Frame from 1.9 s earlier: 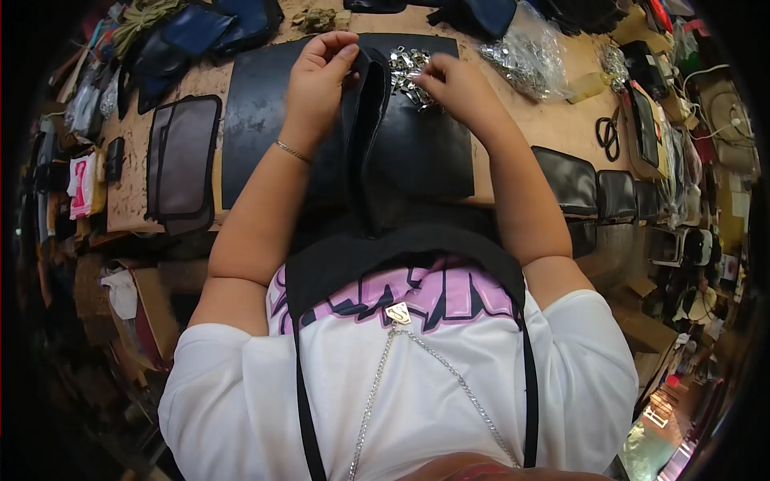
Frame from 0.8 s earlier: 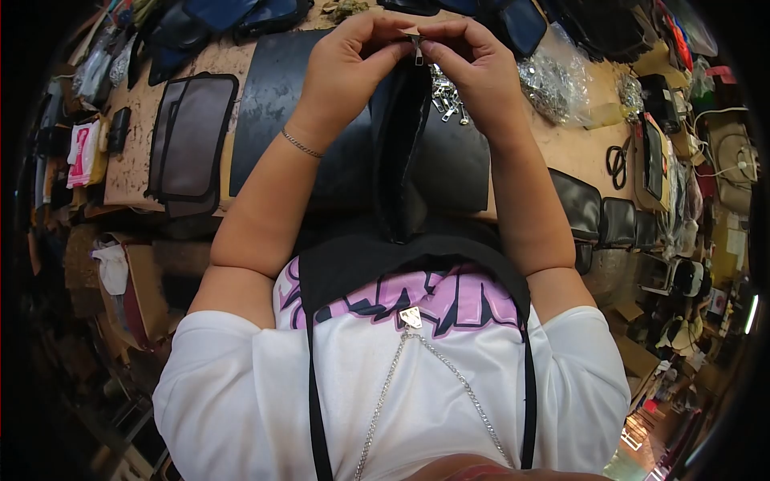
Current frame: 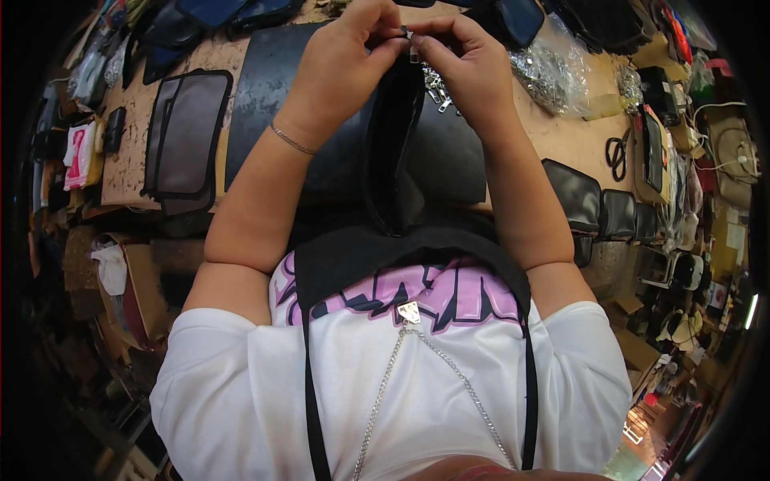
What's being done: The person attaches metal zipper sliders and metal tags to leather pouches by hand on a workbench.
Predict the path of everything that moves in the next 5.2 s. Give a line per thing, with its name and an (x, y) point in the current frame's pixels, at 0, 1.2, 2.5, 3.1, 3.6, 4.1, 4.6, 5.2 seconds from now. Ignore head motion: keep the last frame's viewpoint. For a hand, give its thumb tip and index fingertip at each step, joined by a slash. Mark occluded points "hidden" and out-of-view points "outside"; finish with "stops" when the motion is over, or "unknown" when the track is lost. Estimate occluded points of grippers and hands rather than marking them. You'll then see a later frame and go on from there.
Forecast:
left hand: (396, 39)/(392, 29) (385, 43)/(395, 25) (390, 46)/(397, 33) (408, 47)/(414, 27) (407, 50)/(383, 50) (403, 47)/(385, 50) (399, 49)/(378, 54) (390, 56)/(374, 56)
right hand: (420, 41)/(413, 30) (413, 45)/(412, 31) (410, 51)/(413, 49) (420, 50)/(433, 38) (420, 52)/(421, 35) (422, 54)/(417, 36) (422, 54)/(419, 41) (412, 66)/(420, 38)

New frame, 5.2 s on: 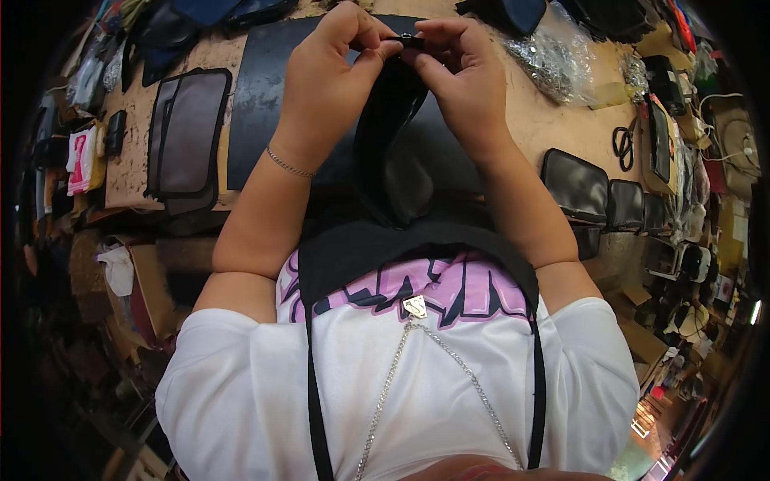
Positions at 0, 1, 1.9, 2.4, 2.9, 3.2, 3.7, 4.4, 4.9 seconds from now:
dark leather zip pouch: (390, 135) (398, 140) (409, 139) (426, 132) (394, 70) (389, 41) outside outside (608, 8)
silver metal zipper slider: (405, 38) hidden (402, 65) (417, 43) (415, 110) (402, 56) outside hidden hidden
navy leather zip pouch: (207, 10) (207, 10) (207, 10) (207, 10) (207, 10) (207, 10) (207, 10) outside (438, 73)
left hand: (388, 46)/(371, 47) (387, 34)/(390, 31) (400, 34)/(391, 51) (405, 7)/(397, 36) outside/(318, 2) outside outside (203, 17)/(204, 1) (400, 149)/(425, 140)
right hand: (411, 56)/(419, 27) (390, 49)/(387, 37) (407, 78)/(420, 51) (429, 63)/(444, 60) (420, 133)/(428, 109) (444, 124)/(434, 81) (508, 37)/outside (585, 6)/(620, 13) (446, 46)/(433, 32)

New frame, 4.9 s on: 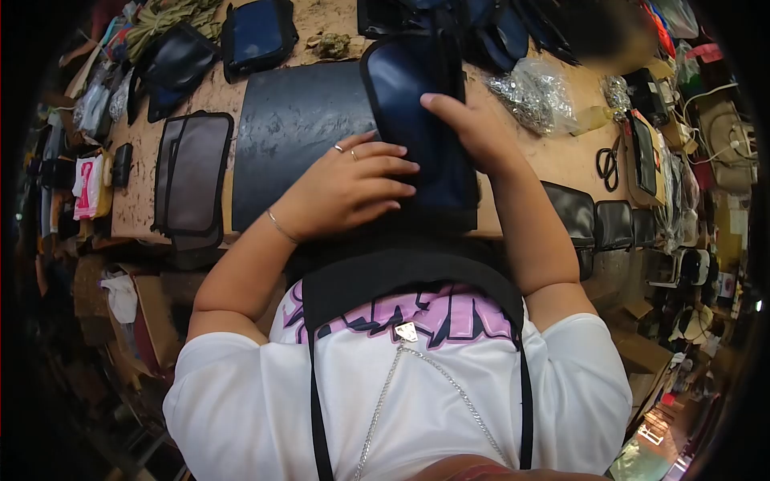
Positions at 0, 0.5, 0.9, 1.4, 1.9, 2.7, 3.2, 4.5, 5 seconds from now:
navy leather zip pouch: (419, 126) (388, 144) (340, 153) (371, 159) (317, 160) (343, 172) (353, 170) (345, 176) (345, 177)
silver metal zipper slider: hidden hidden hidden hidden hidden (457, 128) (398, 87) (379, 78) (383, 84)
left hand: (388, 196)/(410, 188) (357, 78)/(366, 68) (327, 65)/(338, 70) (347, 66)/(352, 61) (322, 66)/(326, 63) (332, 71)/(337, 76) (370, 79)/(374, 64) (373, 83)/(358, 79) (372, 80)/(374, 58)
right hand: (426, 98)/(415, 84) (383, 136)/(387, 106) (435, 120)/(435, 121) (465, 139)/(460, 133) (461, 142)/(455, 135) (463, 132)/(463, 126) (409, 89)/(402, 78) (394, 84)/(389, 69) (397, 90)/(388, 71)

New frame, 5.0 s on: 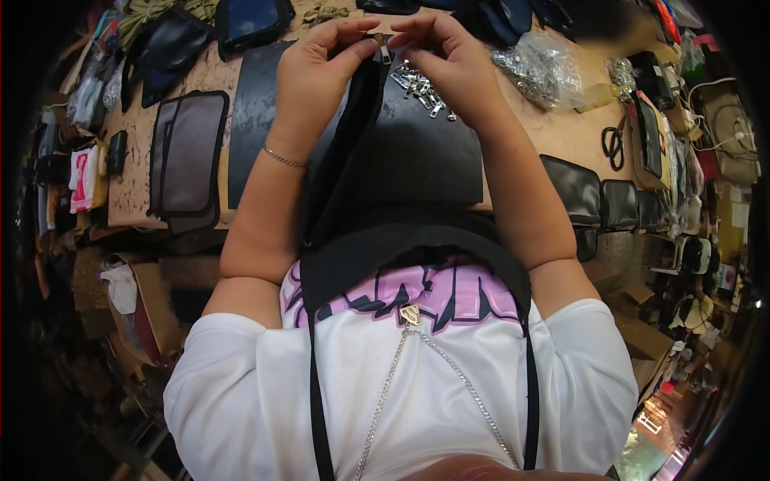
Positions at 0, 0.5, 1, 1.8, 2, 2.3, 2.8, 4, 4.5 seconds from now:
navy leather zip pouch: (344, 144) (343, 145) (337, 160) (340, 154) (338, 154) (342, 154) stops
left hand: (372, 45)/(375, 23) (363, 49)/(371, 34) (367, 54)/(375, 42) (371, 48)/(369, 44) (365, 47)/(356, 51) (362, 55)/(353, 58) (374, 53)/(357, 55) (370, 63)/(350, 68) (370, 60)/(337, 72)
right hand: (399, 55)/(389, 36) (395, 58)/(383, 54) (385, 70)/(388, 69) (386, 56)/(397, 42) (383, 56)/(399, 37) (386, 58)/(393, 37) (384, 60)/(378, 47) (381, 61)/(391, 48) (385, 60)/(382, 48)

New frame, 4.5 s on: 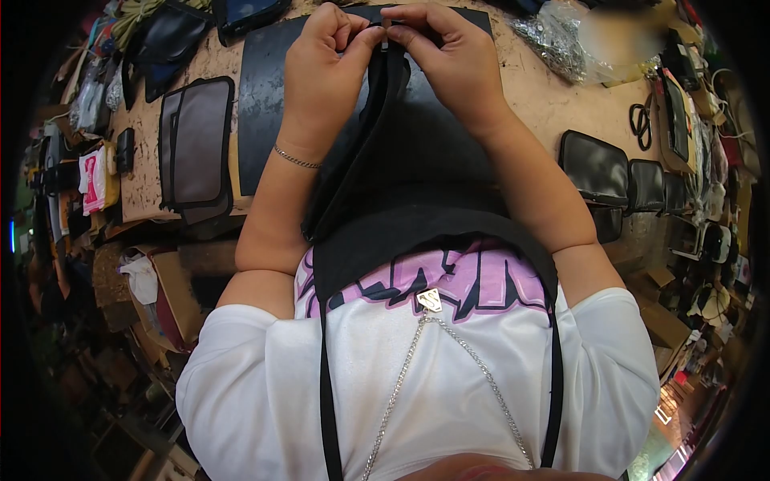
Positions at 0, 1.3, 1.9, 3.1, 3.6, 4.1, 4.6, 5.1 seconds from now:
navy leather zip pouch: (359, 138) (344, 137) (344, 134) (350, 128) (338, 68) outside outside outside
silver metal zipper slider: (386, 31) (373, 31) hidden (370, 50) (347, 78) hidden hidden hidden
navy leather zip pouch: (251, 12) (251, 12) (251, 12) (251, 12) (251, 12) outside (362, 25) (462, 5)
left hand: (379, 31)/(342, 47) (359, 42)/(361, 20) (373, 23)/(376, 23) (379, 14)/(376, 24) outside/(295, 2) (243, 9)/outside (352, 14)/outside outside
right hand: (395, 30)/(391, 17) (383, 41)/(381, 29) (376, 33)/(369, 24) (370, 58)/(393, 18) (372, 111)/(369, 100) outside (406, 61)/outside (503, 56)/(510, 31)

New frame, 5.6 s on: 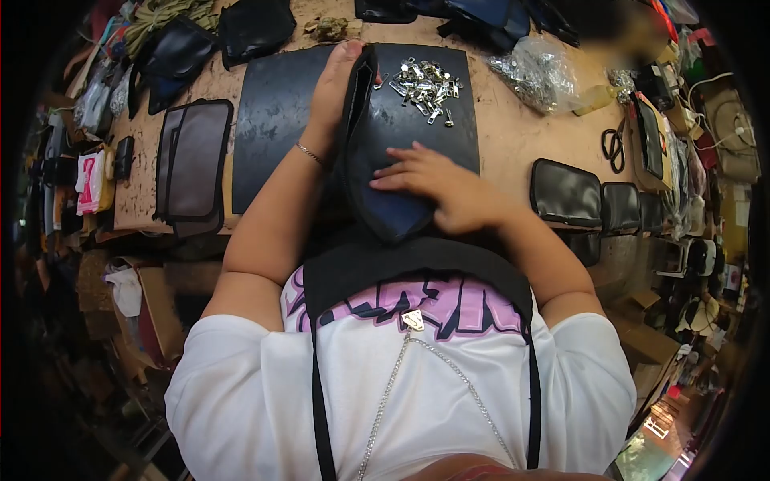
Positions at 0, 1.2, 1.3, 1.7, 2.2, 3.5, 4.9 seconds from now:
navy leather zip pouch: (383, 162) (377, 158) (374, 155) (376, 158) (409, 110) (365, 138) (366, 143)
silver metal zipper slider: hidden (403, 136) (400, 128) hidden hidden (423, 57) (408, 57)
left hand: (347, 44)/(372, 55) (373, 68)/(394, 67) (360, 73)/(380, 64) (384, 73)/(392, 72) (392, 38)/(403, 36) (391, 45)/(389, 37) (392, 53)/(399, 38)
right hand: (439, 203)/(383, 184) (414, 129)/(400, 126) (415, 126)/(402, 124) (384, 129)/(384, 137) (411, 101)/(399, 112) (432, 53)/(429, 48) (427, 84)/(413, 65)

